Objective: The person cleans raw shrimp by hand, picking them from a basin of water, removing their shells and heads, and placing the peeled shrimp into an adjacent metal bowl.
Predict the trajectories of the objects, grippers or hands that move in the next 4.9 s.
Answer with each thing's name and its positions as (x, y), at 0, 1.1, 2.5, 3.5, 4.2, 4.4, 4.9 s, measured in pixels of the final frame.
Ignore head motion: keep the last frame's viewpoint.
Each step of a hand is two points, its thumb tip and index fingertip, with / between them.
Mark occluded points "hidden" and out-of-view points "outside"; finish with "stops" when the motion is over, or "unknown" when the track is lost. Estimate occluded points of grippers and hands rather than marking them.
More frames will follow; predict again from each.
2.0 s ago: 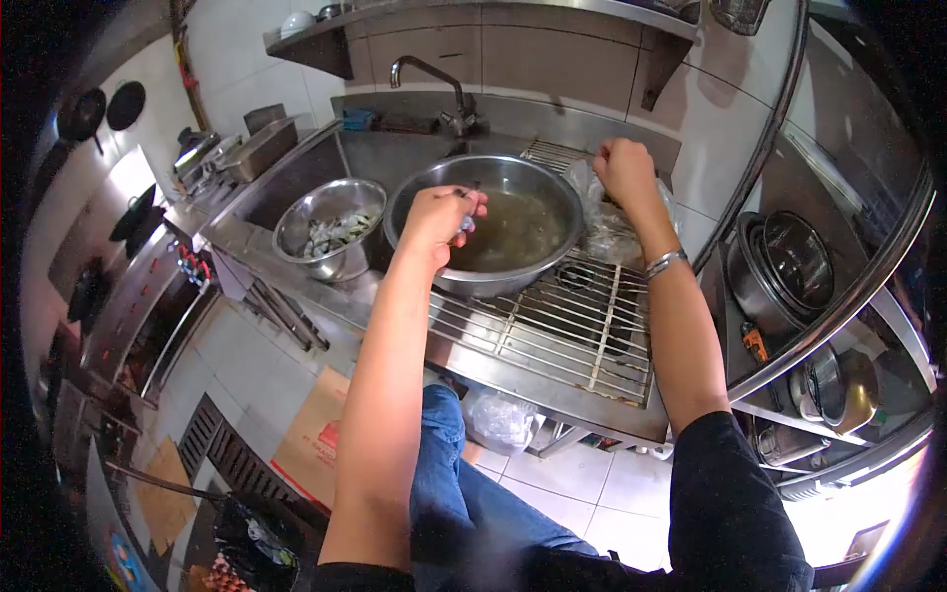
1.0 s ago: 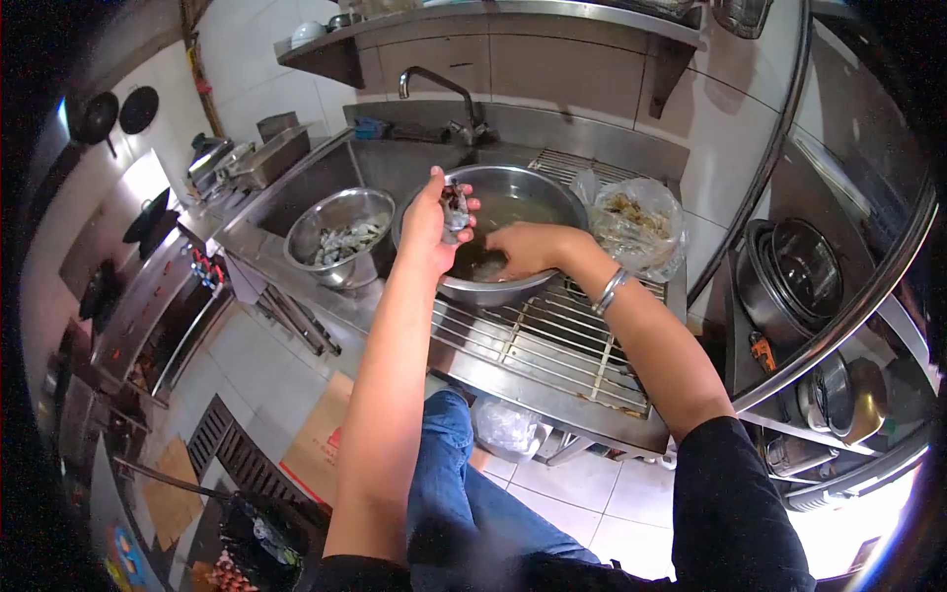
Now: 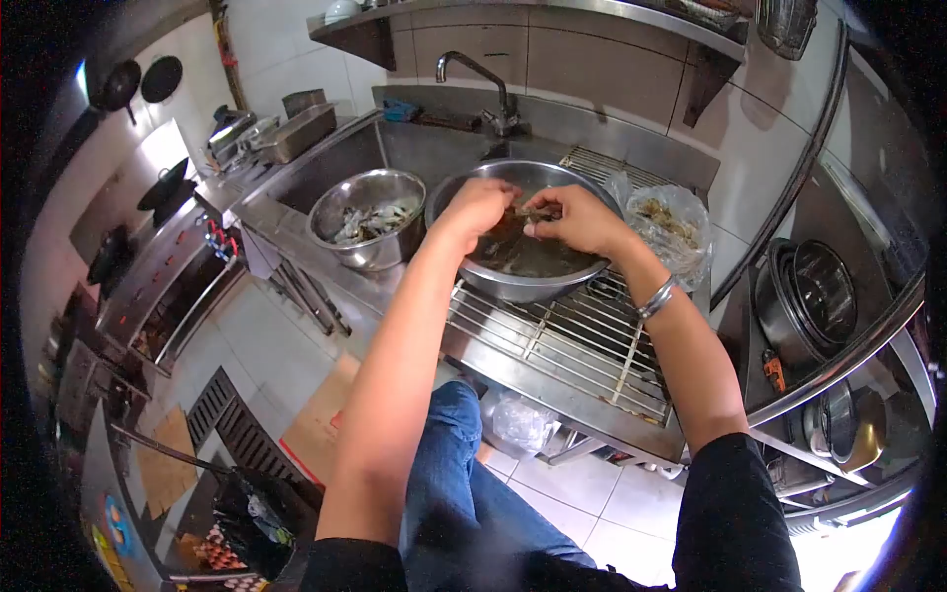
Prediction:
left hand: (514, 188)/(518, 184) (522, 204)/(522, 195) (521, 186)/(520, 189) (524, 201)/(526, 205) (525, 213)/(522, 217) (513, 190)/(514, 197) (518, 196)/(519, 203)
right hand: (528, 228)/(525, 207) (534, 200)/(536, 193) (530, 212)/(531, 201) (535, 201)/(536, 214) (540, 223)/(556, 228) (544, 203)/(550, 210) (534, 214)/(536, 212)

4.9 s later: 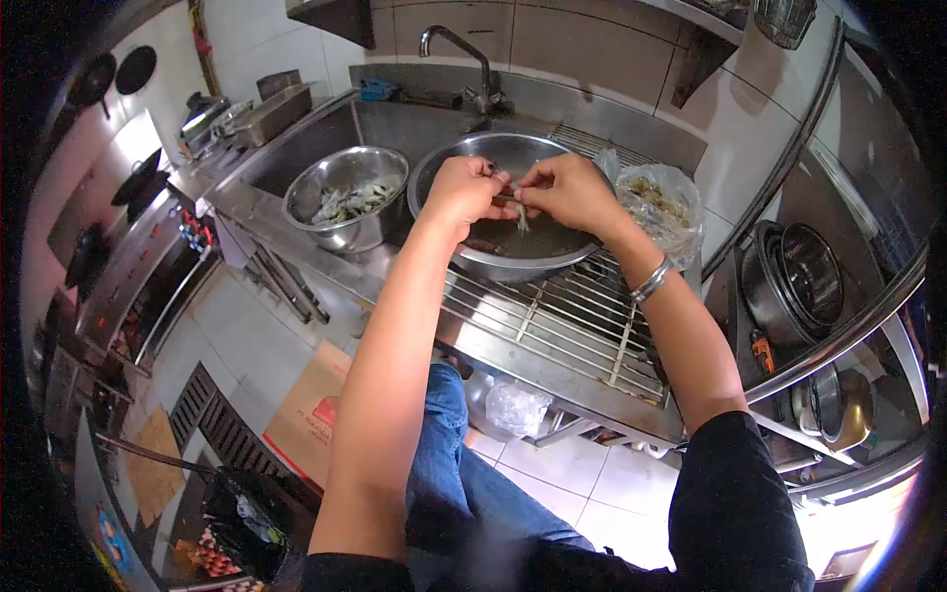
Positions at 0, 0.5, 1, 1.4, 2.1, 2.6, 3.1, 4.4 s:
raw grey shrimp: (515, 203) (523, 191) (507, 174) (487, 169) (521, 215) (516, 213) (514, 201) hidden
left hand: (508, 171)/(510, 179) (506, 165)/(511, 172) (498, 158)/(502, 163) (485, 149)/(490, 156) (531, 196)/(534, 197) (525, 196)/(530, 199) (523, 190)/(525, 193) (525, 188)/(522, 180)
right hand: (526, 190)/(527, 188) (533, 188)/(531, 184) (519, 186)/(525, 199) (524, 187)/(528, 196) (538, 180)/(528, 163) (541, 191)/(545, 179) (586, 153)/(593, 152) (530, 176)/(528, 164)

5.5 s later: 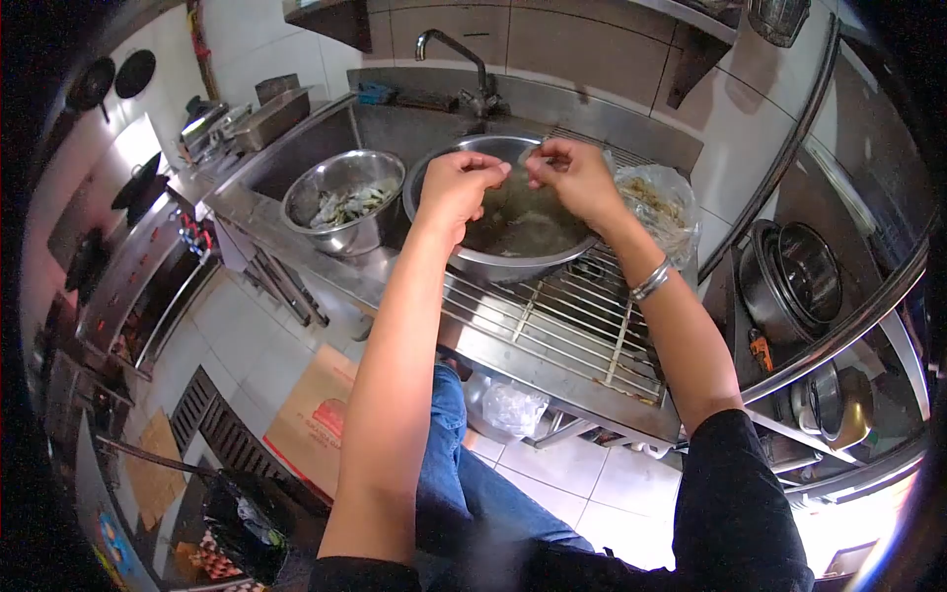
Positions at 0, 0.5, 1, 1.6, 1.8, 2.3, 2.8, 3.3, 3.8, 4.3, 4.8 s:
left hand: (508, 166)/(504, 165) (524, 170)/(510, 179) (507, 167)/(506, 171) (512, 169)/(509, 171) (513, 173)/(511, 180) (512, 181)/(513, 188) (510, 171)/(509, 176) (512, 164)/(509, 165) (507, 162)/(509, 166) (510, 165)/(512, 169) (512, 167)/(515, 170)
right hand: (535, 154)/(536, 153) (525, 184)/(523, 178) (522, 176)/(525, 175) (519, 178)/(515, 179) (521, 184)/(526, 176) (517, 190)/(525, 188) (520, 177)/(518, 181) (520, 215)/(525, 222) (522, 176)/(516, 183) (524, 173)/(520, 183) (524, 173)/(524, 184)

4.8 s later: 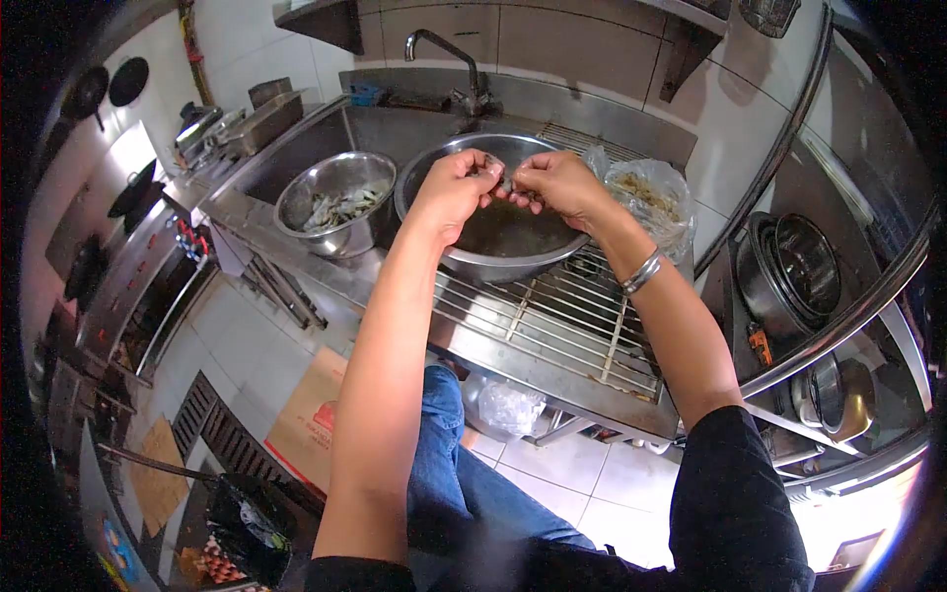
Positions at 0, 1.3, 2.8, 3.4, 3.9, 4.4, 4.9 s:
raw grey shrimp: (500, 178) (499, 171) (501, 189) (462, 181) (449, 171) hidden hidden
raw grey shrimp: hidden hidden hidden hidden hidden (498, 185) (509, 168)
left hand: (502, 165)/(505, 168) (501, 161)/(500, 162) (502, 191)/(506, 189) (468, 150)/(472, 152) (452, 130)/(451, 149) (464, 137)/(472, 151) (509, 175)/(508, 169)
right hand: (514, 171)/(515, 182) (504, 177)/(504, 180) (517, 183)/(522, 186) (579, 124)/(572, 132) (511, 174)/(515, 151) (508, 194)/(502, 182) (514, 161)/(513, 153)

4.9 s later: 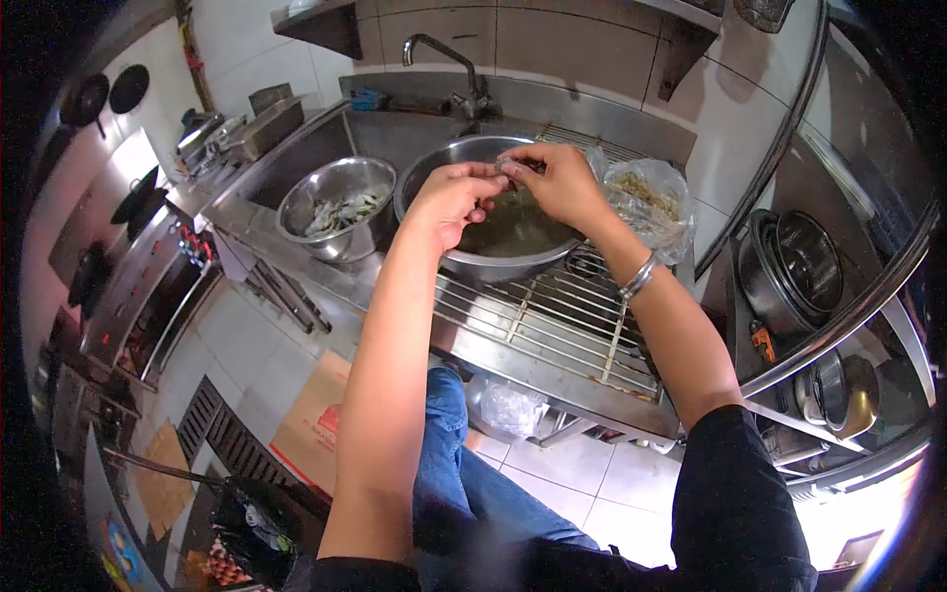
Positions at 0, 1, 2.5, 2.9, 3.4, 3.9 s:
raw grey shrimp: (506, 170) (511, 197) (501, 188) (489, 182) (496, 190) (487, 183)
left hand: (507, 178)/(506, 172) (510, 200)/(510, 202) (504, 171)/(505, 171) (492, 163)/(491, 172) (496, 169)/(500, 175) (491, 161)/(493, 172)
right hand: (511, 164)/(511, 155) (578, 146)/(589, 128) (510, 176)/(513, 190) (515, 171)/(509, 176) (507, 180)/(509, 183) (512, 186)/(513, 188)

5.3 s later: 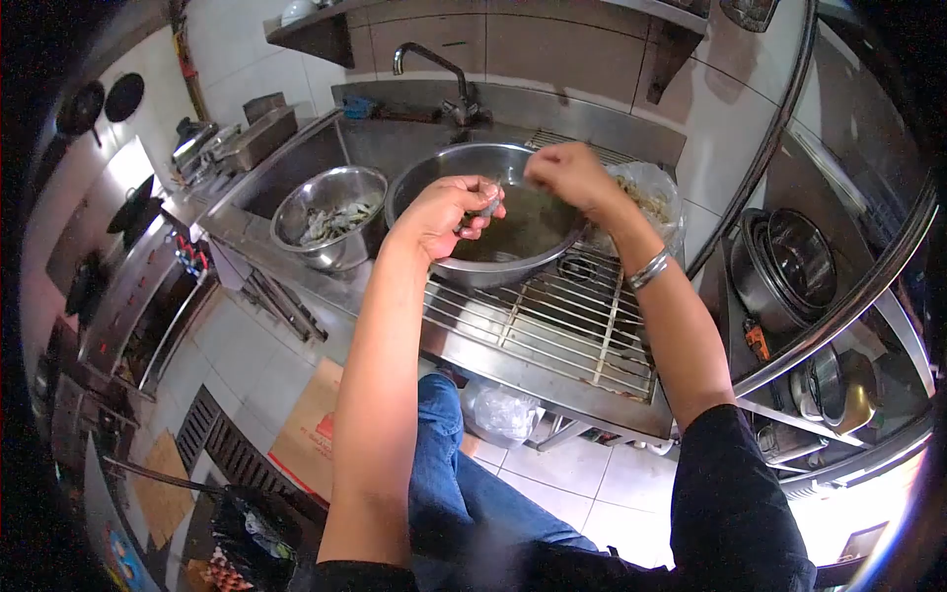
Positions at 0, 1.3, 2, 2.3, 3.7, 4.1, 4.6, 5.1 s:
raw grey shrimp: hidden (489, 182) (483, 183) (501, 233) (477, 190) stops
left hand: (498, 189)/(502, 192) (486, 169)/(481, 179) (478, 174)/(469, 182) (503, 235)/(487, 226) (487, 178)/(479, 182) (484, 175)/(484, 181) (482, 169)/(483, 181) (479, 168)/(482, 181)
right hand: (533, 165)/(536, 173) (498, 183)/(500, 167) (511, 175)/(516, 176) (608, 157)/(620, 153) (492, 189)/(495, 182) (495, 189)/(501, 188) (499, 198)/(501, 205) (489, 194)/(495, 197)

